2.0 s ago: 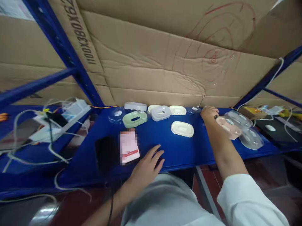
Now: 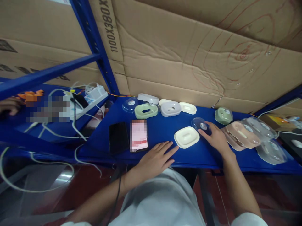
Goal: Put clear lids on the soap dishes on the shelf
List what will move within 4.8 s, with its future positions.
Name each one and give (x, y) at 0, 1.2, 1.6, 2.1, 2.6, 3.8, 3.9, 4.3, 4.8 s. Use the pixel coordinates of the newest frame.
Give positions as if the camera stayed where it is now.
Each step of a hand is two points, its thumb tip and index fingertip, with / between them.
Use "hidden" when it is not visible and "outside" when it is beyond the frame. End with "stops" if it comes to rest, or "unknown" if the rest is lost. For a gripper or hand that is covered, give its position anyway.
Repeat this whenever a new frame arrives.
cream soap dish tray: (187, 137) (176, 152) (178, 152) (178, 150) (179, 150) (182, 135) (184, 134) (184, 144) hidden
clear plastic lid: (201, 125) (178, 149) (179, 149) (180, 148) (198, 124) (202, 124) stops
lavender soap dish: (170, 109) (170, 109) (170, 109) (170, 109) (170, 109) (175, 147) (176, 146) (175, 134) (174, 140)
left hand: (173, 161)/(178, 148) (169, 162)/(173, 145) (170, 160)/(173, 144) (172, 159)/(174, 142) (172, 159)/(172, 150) (176, 157)/(175, 141) (173, 155)/(176, 145) (165, 151)/(169, 144) (170, 152)/(171, 145)
right hand: (200, 129)/(204, 122) (185, 161)/(181, 145) (185, 162)/(179, 150) (184, 161)/(180, 147) (197, 129)/(194, 122) (189, 145)/(185, 133) (191, 142)/(190, 133) (186, 147)/(186, 135) (185, 148)/(181, 137)

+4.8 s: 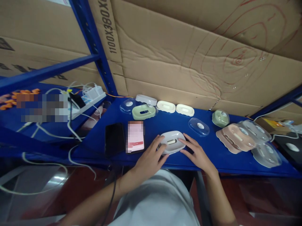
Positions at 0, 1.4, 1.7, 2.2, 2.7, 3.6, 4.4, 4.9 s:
clear plastic lid: (199, 127) (173, 141) (173, 143) (173, 140) (173, 138) (207, 117) stops
lavender soap dish: (172, 142) (172, 147) (173, 147) (173, 143) (173, 141) (207, 120) stops
green soap dish: (144, 112) (144, 112) (144, 112) (144, 112) (144, 112) (144, 113) (151, 116) (171, 147)
cream soap dish tray: (185, 110) (185, 110) (185, 110) (185, 110) (185, 110) (185, 110) (185, 110) (192, 123)
left hand: (167, 154)/(168, 147) (169, 158)/(166, 137) (168, 156)/(168, 140) (166, 153)/(169, 139) (167, 154)/(169, 138) (166, 155)/(169, 144) (165, 154)/(170, 146) (169, 159)/(172, 152)
right hand: (182, 150)/(179, 139) (185, 152)/(183, 142) (180, 156)/(178, 143) (181, 151)/(179, 139) (183, 150)/(181, 137) (151, 117)/(151, 105) (154, 125)/(153, 121) (190, 134)/(190, 126)

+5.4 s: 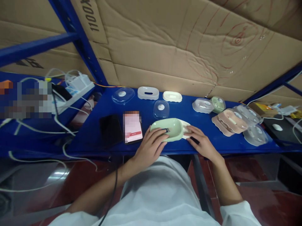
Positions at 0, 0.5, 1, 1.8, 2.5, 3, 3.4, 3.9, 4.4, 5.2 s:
green soap dish: (167, 129) (167, 131) (167, 130) (171, 136) (171, 137) (173, 136) (196, 116) stops
cream soap dish tray: (172, 97) (172, 97) (172, 97) (172, 97) (172, 97) (172, 97) (172, 97) (162, 115) (164, 133) hidden
lavender soap dish: (148, 93) (148, 93) (148, 93) (148, 93) (148, 93) (148, 93) (148, 93) (148, 93) (150, 98) (167, 129)
clear plastic lid: (161, 109) (161, 109) (161, 109) (159, 109) (173, 131) (174, 132) (196, 113) stops
left hand: (164, 143)/(169, 137) (166, 143)/(169, 138) (163, 140)/(165, 134) (167, 147)/(169, 140) (167, 145)/(165, 126) (165, 144)/(169, 129) (164, 143)/(169, 131) (162, 141)/(167, 130) (165, 145)/(168, 140) (163, 142)/(168, 131)
right hand: (189, 139)/(184, 135) (176, 146)/(174, 131) (177, 141)/(174, 132) (168, 117)/(162, 112) (179, 141)/(177, 131) (178, 145)/(176, 132) (183, 113)/(183, 103) (166, 118)/(164, 116) (154, 103)/(151, 100) (177, 139)/(170, 134)

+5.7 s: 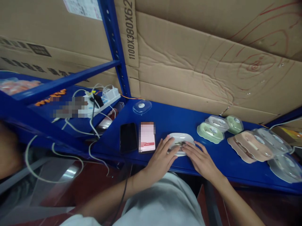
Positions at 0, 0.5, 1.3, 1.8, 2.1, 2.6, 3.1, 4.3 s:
green soap dish: (210, 134) (210, 134) (210, 134) (210, 134) (210, 134) (210, 134) (210, 134) (202, 124)
lavender soap dish: (181, 144) (179, 146) (183, 151) (186, 157) (186, 157) (182, 151) (178, 147) (177, 124)
clear plastic lid: (211, 131) (211, 131) (211, 131) (211, 131) (211, 131) (211, 131) (211, 131) (202, 121)
clear plastic lid: (142, 107) (142, 107) (169, 122) (180, 134) (184, 134) (182, 147) (180, 144) (177, 120)
pink lidded soap dish: (254, 146) (254, 146) (254, 146) (254, 146) (254, 146) (254, 146) (254, 146) (227, 129)
pink lidded soap dish: (241, 151) (241, 151) (241, 151) (241, 151) (241, 151) (241, 151) (241, 151) (232, 145)
grey lidded soap dish: (272, 141) (272, 141) (272, 141) (272, 141) (272, 141) (272, 141) (272, 141) (245, 124)
grey lidded soap dish: (285, 168) (285, 168) (285, 168) (285, 168) (285, 168) (285, 168) (285, 168) (267, 149)
left hand: (175, 155)/(180, 148) (177, 157)/(180, 151) (181, 165)/(181, 157) (182, 167)/(182, 158) (183, 168)/(181, 159) (179, 160)/(179, 144) (177, 154)/(176, 141) (211, 140)/(213, 127)
right hand: (191, 155)/(179, 149) (185, 146)/(180, 145) (164, 118)/(171, 115) (182, 142)/(180, 128) (185, 144)/(184, 127) (185, 162)/(182, 146) (219, 153)/(229, 138) (248, 130)/(253, 127)

